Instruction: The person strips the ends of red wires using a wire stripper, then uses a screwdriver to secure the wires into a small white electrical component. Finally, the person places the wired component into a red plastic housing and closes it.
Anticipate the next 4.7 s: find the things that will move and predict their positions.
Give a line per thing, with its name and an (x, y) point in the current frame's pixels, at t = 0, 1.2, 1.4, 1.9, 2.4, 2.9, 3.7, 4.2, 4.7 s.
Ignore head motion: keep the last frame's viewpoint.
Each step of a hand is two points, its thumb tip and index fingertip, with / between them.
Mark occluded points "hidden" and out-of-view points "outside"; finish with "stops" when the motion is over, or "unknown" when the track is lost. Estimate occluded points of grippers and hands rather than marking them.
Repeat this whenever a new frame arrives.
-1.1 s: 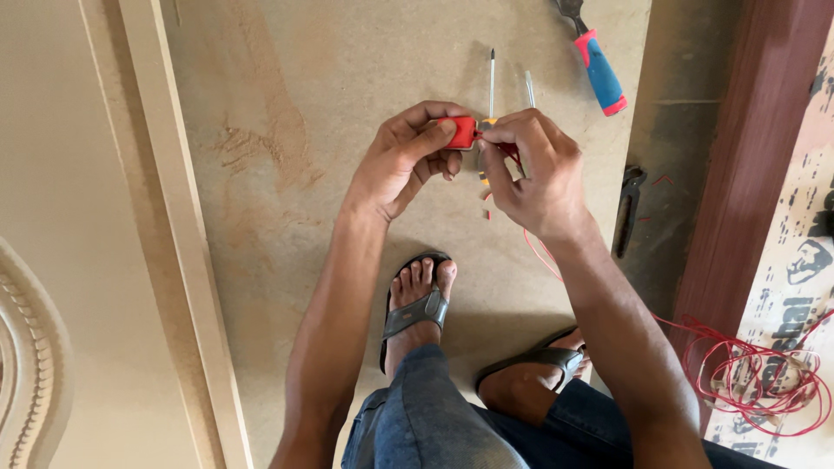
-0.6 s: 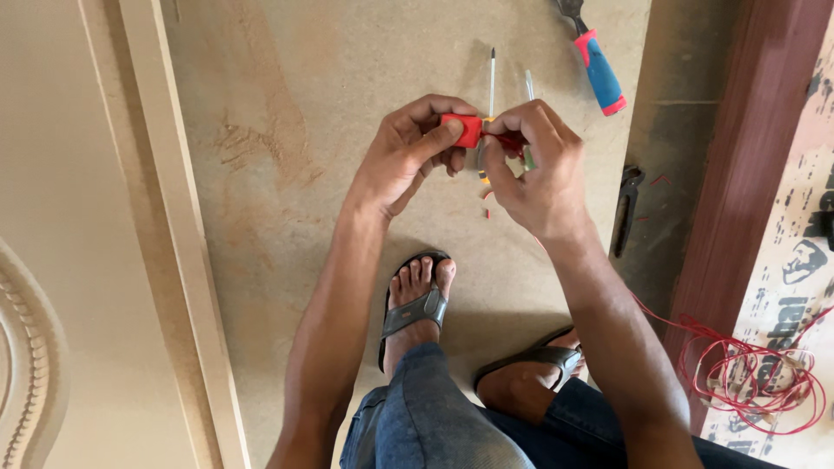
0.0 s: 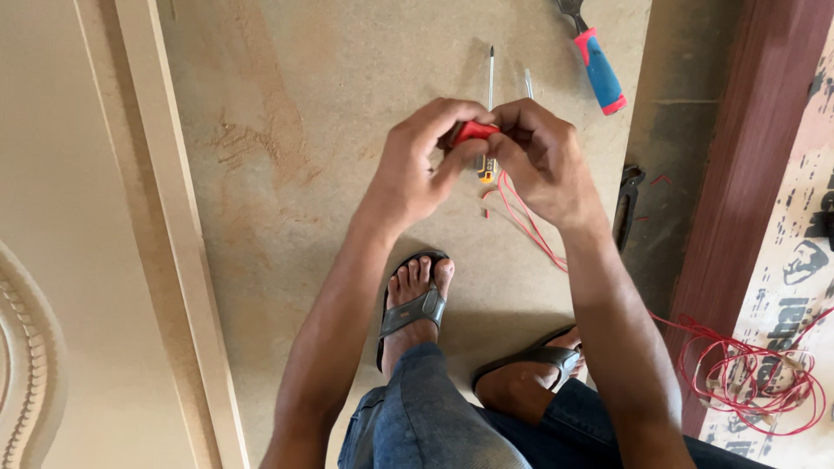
red and white plug socket housing: (473, 133) (544, 187) (542, 189) (556, 212) (559, 208) (526, 148) (510, 101) (506, 111) (481, 127)
left hand: (484, 144)/(485, 110) (537, 199)/(545, 151) (540, 201)/(549, 151) (557, 237)/(573, 175) (567, 214)/(582, 173) (525, 168)/(542, 110) (514, 115)/(520, 60) (494, 121)/(511, 66) (482, 131)/(501, 80)
right hand: (497, 138)/(487, 123) (564, 169)/(525, 154) (564, 170)/(527, 158) (579, 186)/(543, 174) (582, 179)/(531, 164) (543, 120)/(513, 112) (523, 98)/(509, 78) (521, 110)/(524, 88) (499, 114)/(508, 90)

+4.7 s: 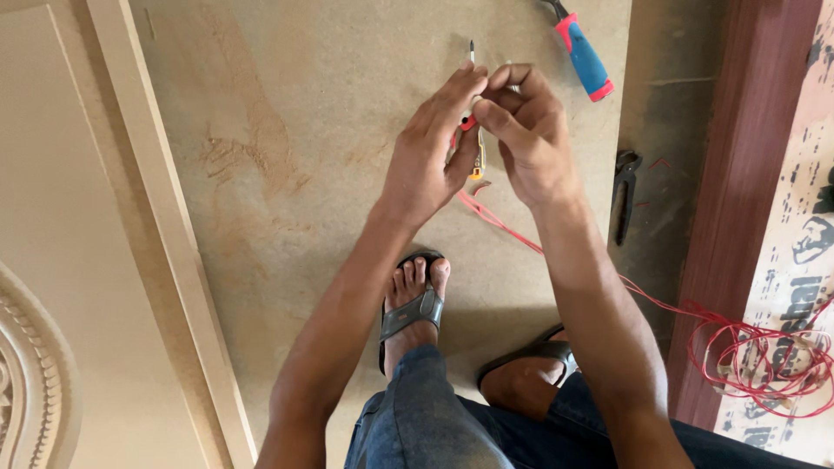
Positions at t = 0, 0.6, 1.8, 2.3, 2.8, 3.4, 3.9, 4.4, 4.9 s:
red and white plug socket housing: (467, 122) (415, 168) (583, 213) (673, 267) (639, 236) (531, 165) (530, 172) (529, 202) (553, 209)
long red wire: (753, 357) (747, 351) (747, 349) (759, 347) (733, 343) (741, 347) (727, 349) (731, 357) (762, 355)
small red wire insulation scrap: (642, 203) (642, 203) (642, 203) (642, 203) (642, 203) (642, 203) (642, 203) (634, 208) (625, 213)
left hand: (469, 127)/(482, 74) (421, 168)/(420, 134) (583, 221)/(600, 215) (666, 276)/(684, 273) (637, 243)/(653, 235) (535, 170)/(548, 153) (531, 173)/(548, 150) (529, 202)/(544, 182) (552, 210)/(577, 189)
right hand: (483, 108)/(491, 84) (426, 154)/(426, 141) (607, 225)/(621, 221) (681, 274)/(686, 273) (662, 258)/(663, 250) (617, 232)/(612, 224) (585, 225)/(587, 216) (585, 224)/(587, 210) (614, 217)/(619, 211)

